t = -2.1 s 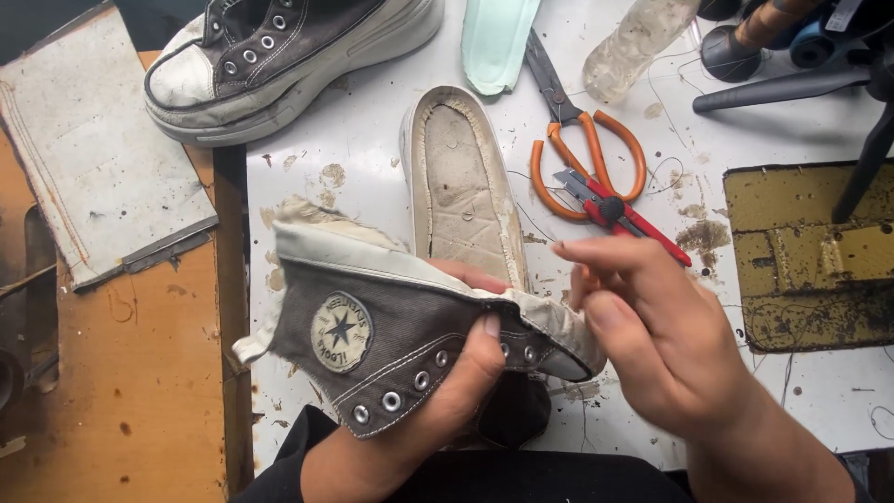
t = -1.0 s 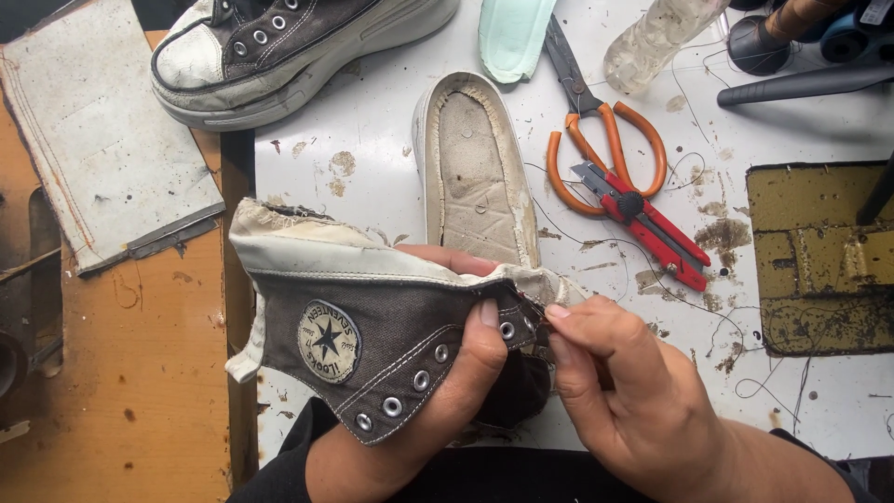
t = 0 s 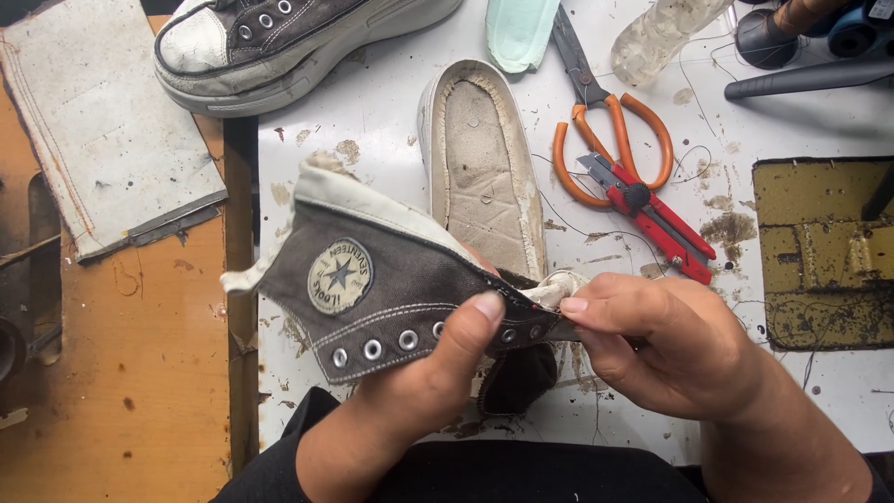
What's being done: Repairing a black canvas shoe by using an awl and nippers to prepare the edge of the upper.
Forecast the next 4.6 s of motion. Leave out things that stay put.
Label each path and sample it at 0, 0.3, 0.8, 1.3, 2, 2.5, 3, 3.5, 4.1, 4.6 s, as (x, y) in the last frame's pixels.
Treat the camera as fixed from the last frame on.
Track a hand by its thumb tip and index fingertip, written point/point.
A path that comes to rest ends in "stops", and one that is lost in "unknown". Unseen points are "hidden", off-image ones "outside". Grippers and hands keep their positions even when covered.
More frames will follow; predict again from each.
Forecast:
black canvas high-top shoe upper: (398, 284) (413, 268) (465, 298) (464, 304) (450, 294) (445, 294) (375, 307) (379, 310) (383, 304) (384, 297)
awl with orange handle: (562, 313) (563, 316) (683, 292) (583, 291) (630, 265) (587, 275) (536, 303) (539, 308) (535, 293) (537, 290)
left hand: (489, 298)/(498, 275) (492, 290)/(496, 245) (570, 320)/(572, 302) (567, 312)/(560, 246) (543, 300)/(540, 256) (534, 306)/(546, 260) (467, 275)/(440, 242) (480, 281)/(450, 245) (479, 279)/(457, 251) (489, 280)/(473, 251)
right hand: (583, 335)/(572, 308) (577, 329)/(573, 306) (679, 312)/(690, 281) (575, 293)/(580, 283) (595, 290)/(594, 266) (559, 277)/(565, 273) (563, 344)/(557, 309) (562, 348)/(556, 312) (555, 328)/(550, 296) (552, 312)/(553, 285)

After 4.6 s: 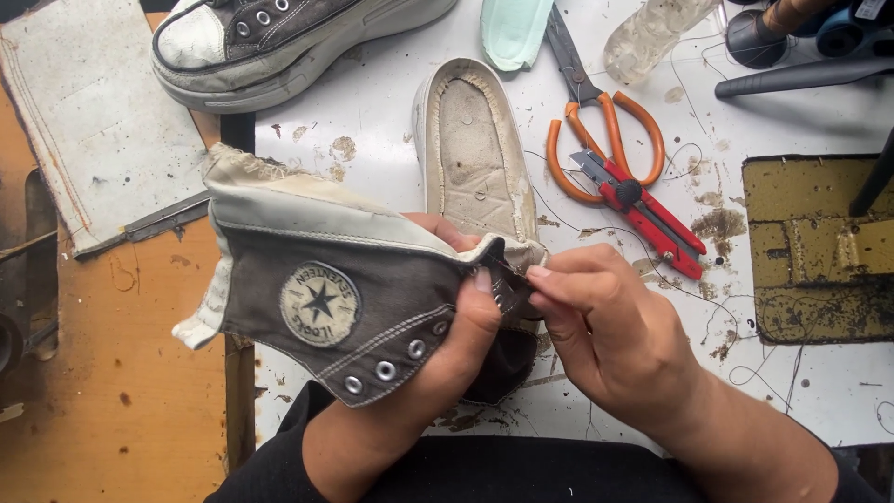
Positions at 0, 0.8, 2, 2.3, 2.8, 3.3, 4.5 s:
black canvas high-top shoe upper: (377, 286) (386, 268) (439, 307) (441, 296) (409, 282) (359, 299) (401, 273)
awl with orange handle: (528, 281) (536, 289) (601, 281) (628, 257) (608, 284) (520, 305) hidden
left hand: (480, 269)/(464, 242) (486, 278)/(492, 270) (553, 329)/(546, 234) (534, 321)/(538, 232) (508, 282)/(503, 233) (439, 251)/(408, 217) (523, 302)/(529, 302)
right hand: (543, 302)/(543, 276) (554, 302)/(557, 290) (582, 267)/(591, 276) (586, 258)/(608, 268) (573, 300)/(578, 266) (533, 329)/(531, 302) (596, 297)/(590, 282)

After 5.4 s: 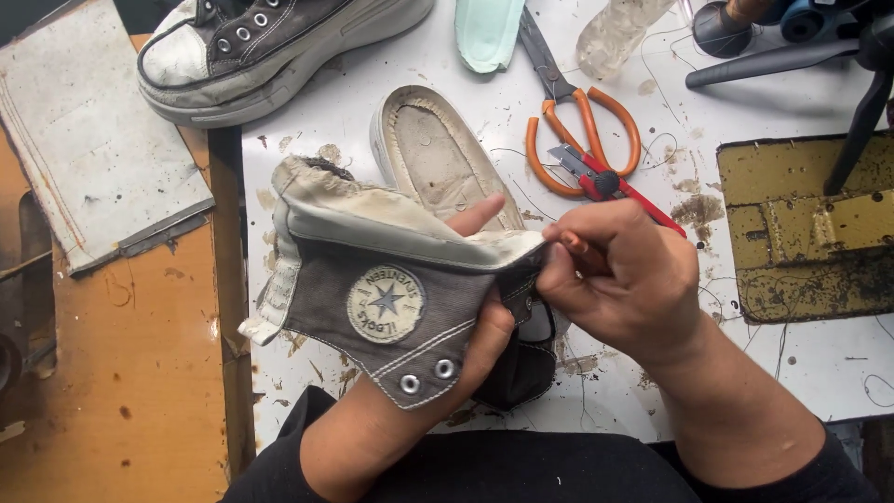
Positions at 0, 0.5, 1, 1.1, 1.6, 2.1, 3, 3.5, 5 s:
black canvas high-top shoe upper: (422, 286) (403, 277) (355, 303) (341, 307) (337, 308) (351, 299) (403, 287) (410, 283) (382, 299)
awl with orange handle: (574, 243) (572, 230) (537, 283) (520, 281) (505, 286) (508, 274) (567, 265) (566, 242) hidden
left hand: (507, 301)/(509, 223) (489, 283)/(501, 222) (451, 279)/(422, 235) (438, 272)/(403, 232) (438, 273)/(393, 234) (454, 275)/(418, 234) (521, 275)/(472, 189) (497, 277)/(495, 226) (494, 270)/(464, 238)
right hand: (549, 243)/(562, 235) (536, 255)/(546, 230) (555, 307)/(545, 273) (539, 315)/(527, 284) (524, 313)/(511, 284) (523, 295)/(513, 272) (539, 273)/(558, 270) (540, 243)/(558, 246) (547, 308)/(536, 280)

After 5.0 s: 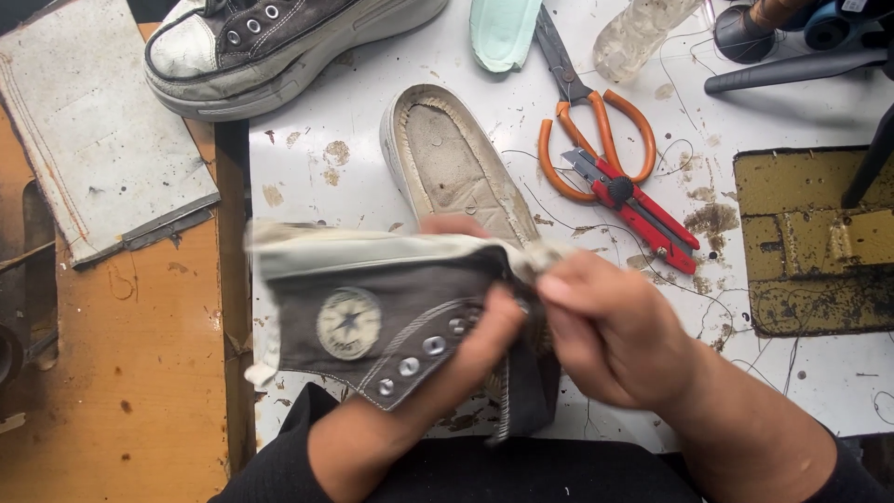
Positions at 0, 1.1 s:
black canvas high-top shoe upper: (394, 300) (451, 317)
left hand: (509, 275)/(480, 241) (524, 284)/(510, 217)
right hand: (561, 315)/(551, 286) (583, 225)/(620, 228)

